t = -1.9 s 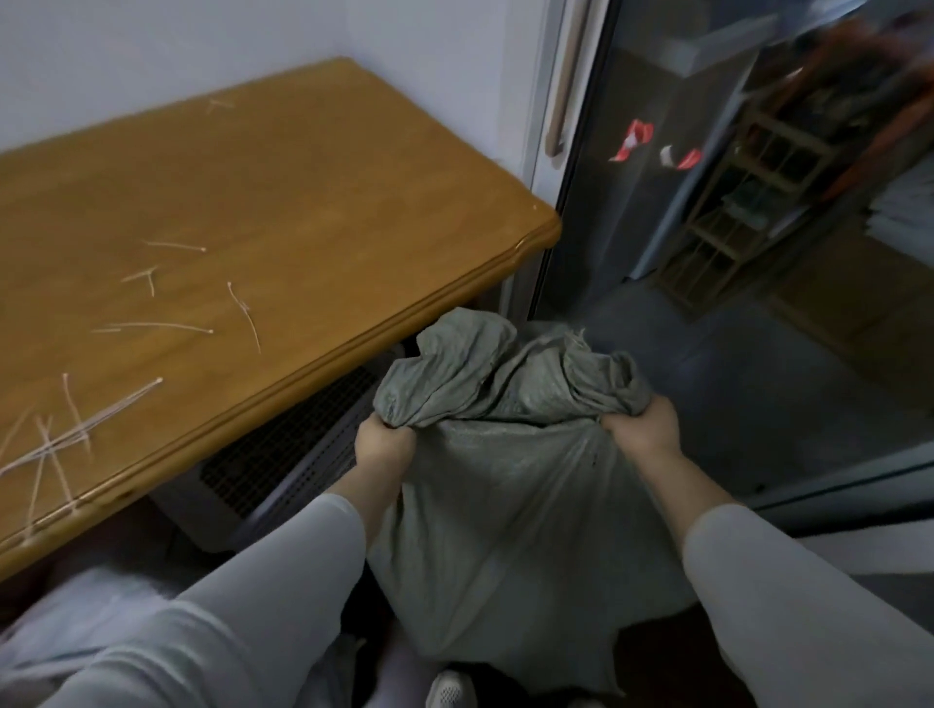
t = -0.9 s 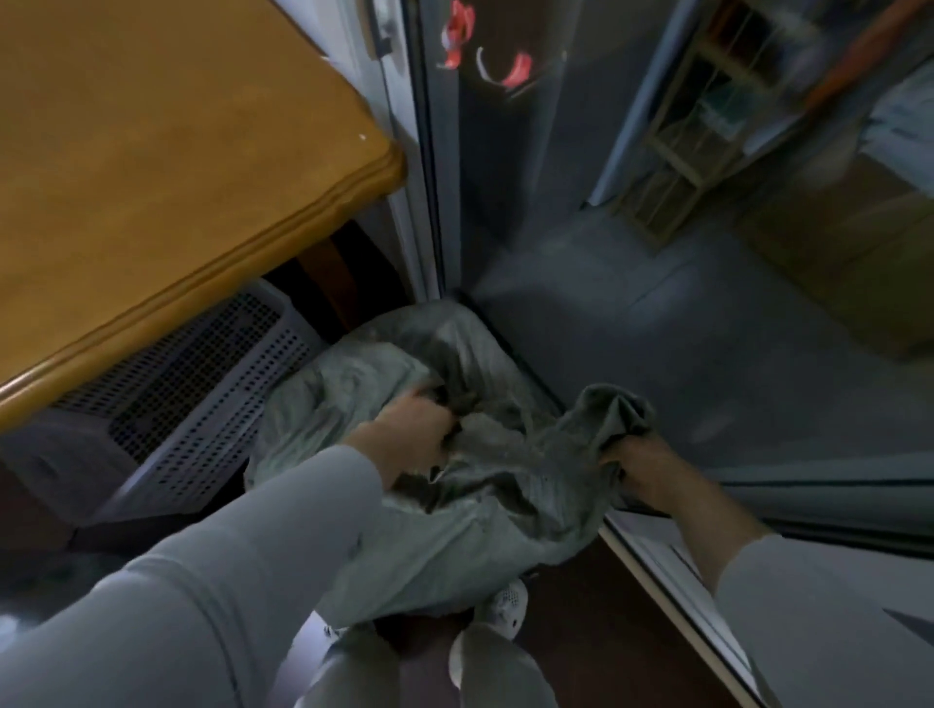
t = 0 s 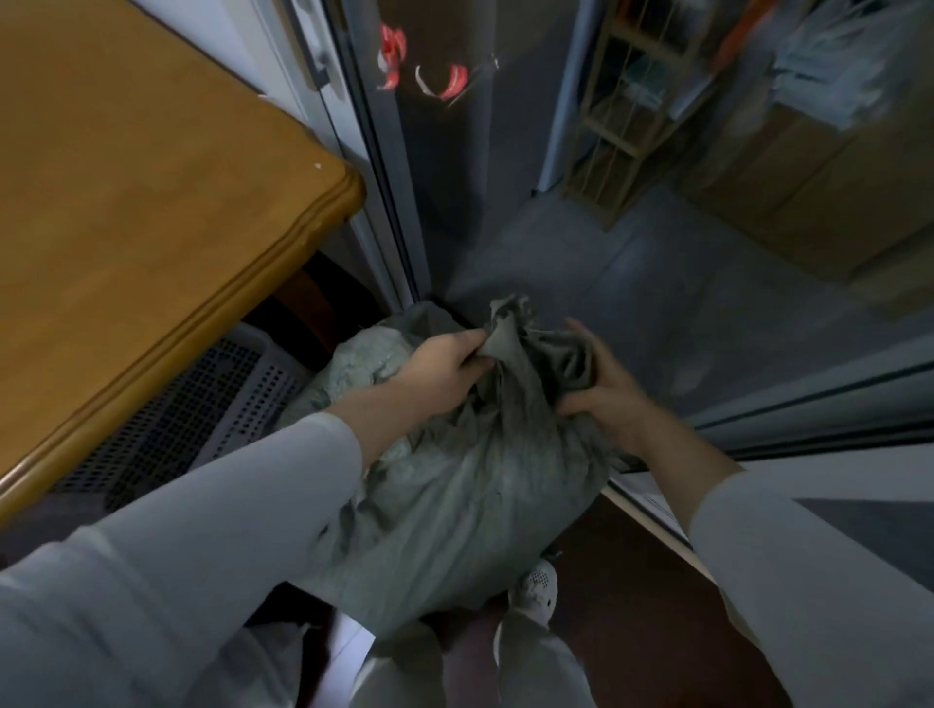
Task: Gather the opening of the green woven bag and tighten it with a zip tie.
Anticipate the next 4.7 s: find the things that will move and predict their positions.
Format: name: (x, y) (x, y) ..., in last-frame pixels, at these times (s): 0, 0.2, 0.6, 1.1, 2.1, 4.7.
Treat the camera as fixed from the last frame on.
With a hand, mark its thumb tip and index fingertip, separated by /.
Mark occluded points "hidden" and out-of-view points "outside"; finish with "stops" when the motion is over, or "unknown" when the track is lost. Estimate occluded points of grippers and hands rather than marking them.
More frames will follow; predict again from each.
green woven bag: (452, 460) (440, 469) (437, 476) (428, 475) (417, 465) (399, 448)
left hand: (492, 355)/(494, 357) (503, 367)/(499, 371) (437, 448)/(463, 374) (447, 392)/(460, 382) (431, 380)/(421, 385) (437, 408)/(428, 379)
right hand: (545, 408)/(556, 334) (473, 418)/(494, 366) (508, 427)/(508, 395) (447, 449)/(449, 403) (438, 417)/(445, 369) (460, 391)/(381, 385)

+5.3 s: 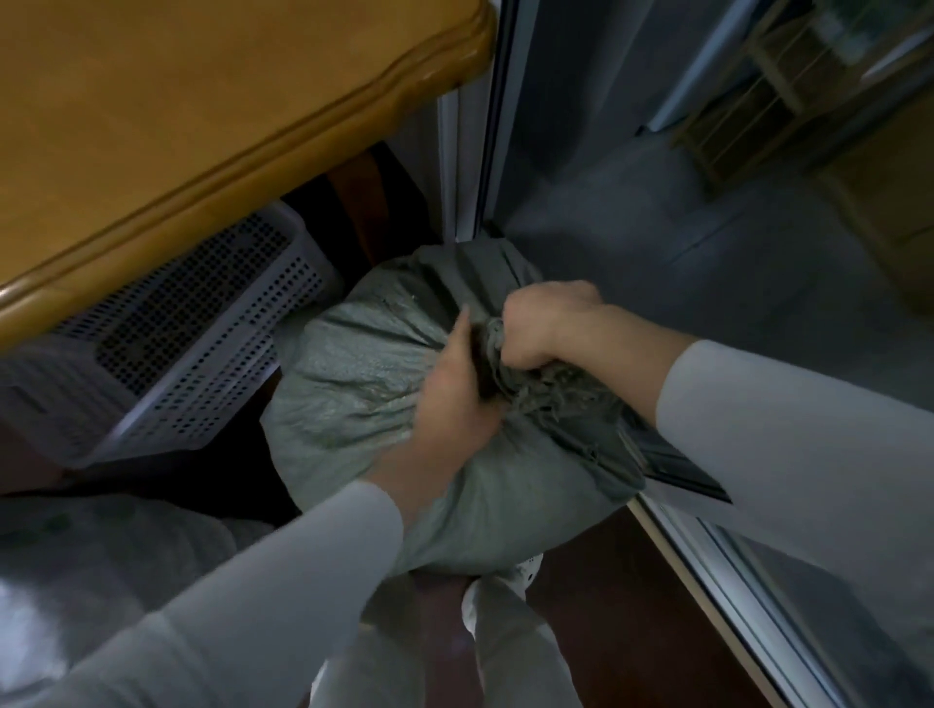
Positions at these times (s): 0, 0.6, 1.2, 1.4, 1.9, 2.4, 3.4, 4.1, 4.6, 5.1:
green woven bag: (452, 416) (456, 418) (448, 416) (453, 420) (443, 423) (449, 428) (439, 432) (445, 426) (450, 425) (452, 421)
left hand: (527, 394)/(469, 305) (460, 331)/(451, 348) (447, 333)/(475, 345) (490, 375)/(484, 363) (492, 373)/(433, 337) (423, 343)/(425, 357) (353, 388)/(374, 378) (362, 344)/(356, 349) (356, 311)/(351, 341) (365, 347)/(355, 356)
right hand: (511, 344)/(526, 346) (505, 366)/(511, 320) (501, 362)/(465, 332) (468, 301)/(392, 306) (416, 313)/(412, 313) (423, 459)/(438, 328) (350, 436)/(376, 400) (366, 387)/(384, 371) (390, 389)/(403, 353) (399, 406)/(385, 358)

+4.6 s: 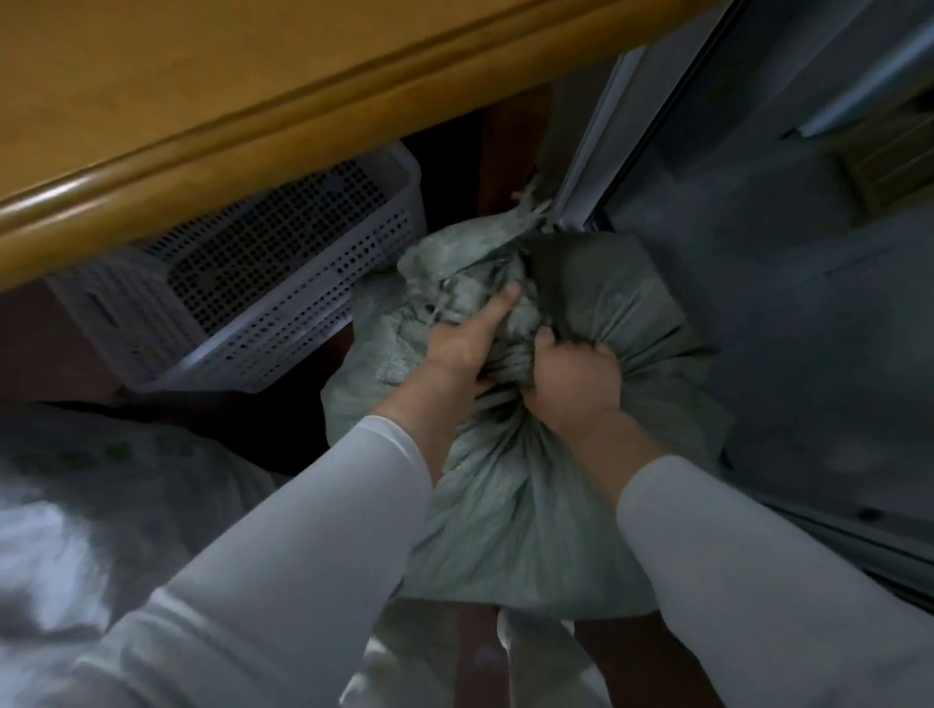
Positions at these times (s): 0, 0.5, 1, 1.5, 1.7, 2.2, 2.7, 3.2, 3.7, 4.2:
green woven bag: (511, 420) (515, 417) (533, 385) (516, 381) (516, 381) (516, 381) (516, 381) (516, 381) (517, 393) (525, 409)
white zip tie: hidden hidden outside outside outside outside outside (574, 284) (772, 327) (713, 221)
left hand: (527, 275)/(490, 312) (523, 323)/(495, 331) (484, 413)/(479, 435) (116, 383)/(59, 412) outside outside outside (595, 287)/(595, 336) (702, 303)/(611, 321) (672, 331)/(639, 293)
right hand: (521, 378)/(544, 338) (542, 402)/(535, 341) (610, 407)/(610, 326) (170, 352)/(171, 314) outside outside outside (623, 370)/(594, 346) (783, 376)/(755, 369) (767, 310)/(733, 269)

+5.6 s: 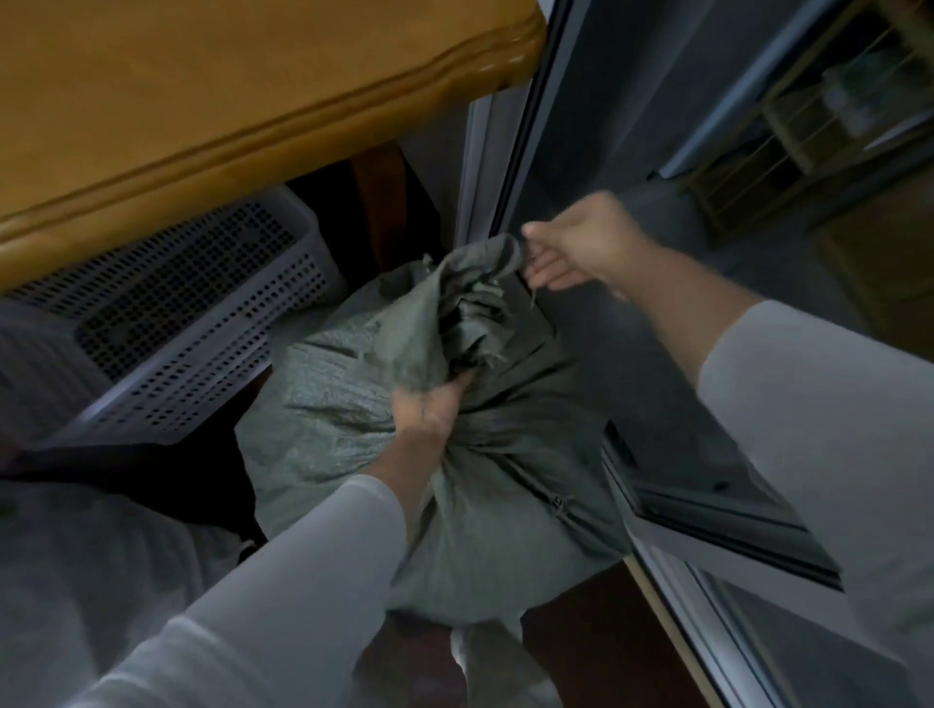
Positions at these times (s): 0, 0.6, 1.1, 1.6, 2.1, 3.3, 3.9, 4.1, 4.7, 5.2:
white zip tie: (534, 289) (502, 252) hidden hidden hidden hidden hidden hidden hidden hidden
left hand: (475, 358)/(429, 374) (466, 343)/(422, 353) unknown
right hand: (519, 231)/(526, 252) (515, 297)/(505, 288) unknown

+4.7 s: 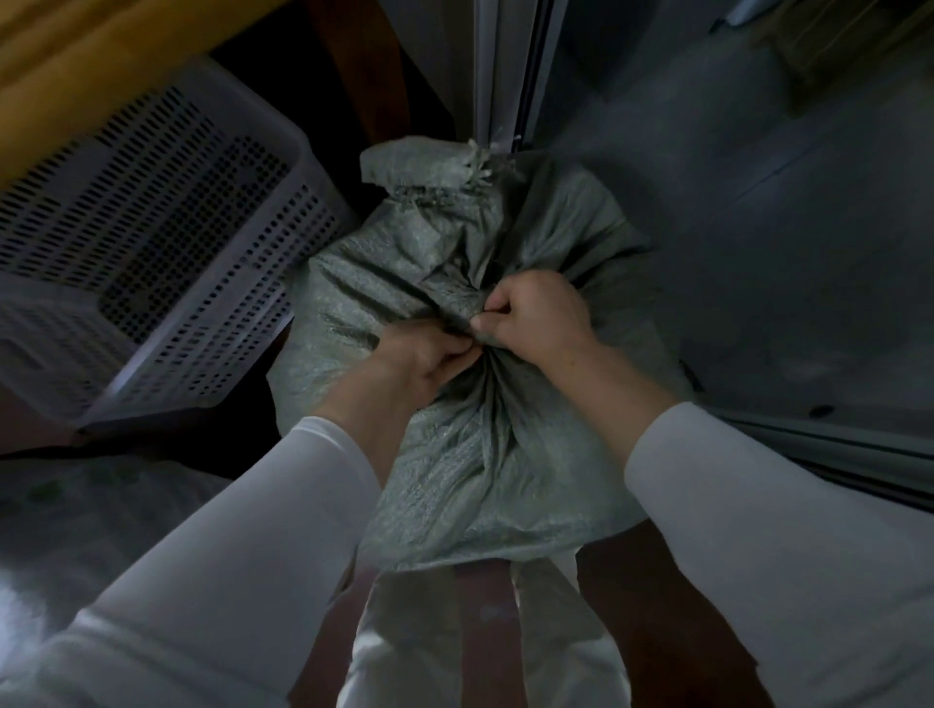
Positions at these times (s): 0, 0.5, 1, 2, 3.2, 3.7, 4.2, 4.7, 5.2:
green woven bag: (474, 372) (473, 367) (487, 368) (475, 395) (499, 388) (502, 378) (509, 370) stops
white zip tie: hidden hidden hidden hidden (497, 351) (493, 333) (504, 326) (512, 333) (521, 341)
left hand: (467, 352)/(477, 323) (447, 350)/(452, 363) (483, 313)/(468, 321) (442, 353)/(440, 332) (494, 349)/(494, 345) (496, 335)/(498, 338) (502, 334)/(506, 319) (509, 338)/(512, 319) (519, 346)/(521, 333)
right hand: (472, 313)/(485, 313) (471, 310)/(478, 308) (481, 315)/(495, 325) (457, 320)/(462, 308) (496, 345)/(505, 349) (529, 351)/(534, 359) (514, 341)/(514, 339) (516, 326)/(523, 334) (521, 340)/(525, 338)

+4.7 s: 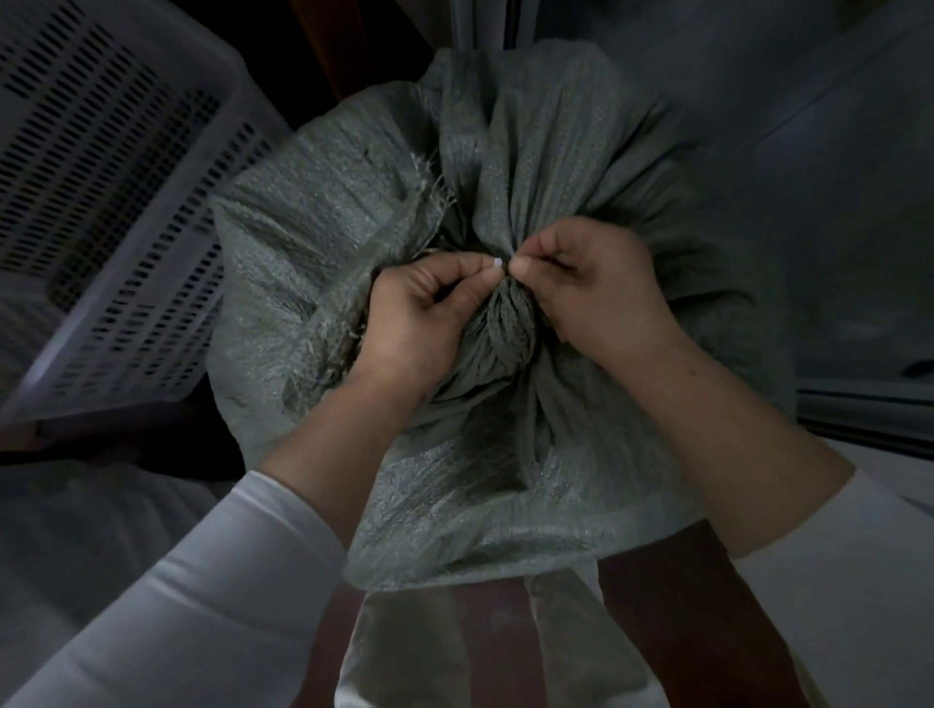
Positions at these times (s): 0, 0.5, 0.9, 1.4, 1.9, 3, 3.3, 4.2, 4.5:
left hand: (496, 272)/(499, 245) (511, 282)/(515, 266) (506, 284)/(507, 270) (507, 277)/(502, 271) (501, 271)/(498, 273) (502, 272)/(498, 269) (503, 277)/(501, 275) (498, 291)/(505, 283) (494, 292)/(505, 284)
right hand: (507, 257)/(515, 263) (514, 276)/(519, 269) (517, 274)/(515, 268) (520, 258)/(518, 253) (522, 276)/(513, 250) (510, 282)/(515, 282) (516, 288)/(517, 285) (517, 296)/(522, 300) (511, 294)/(519, 296)

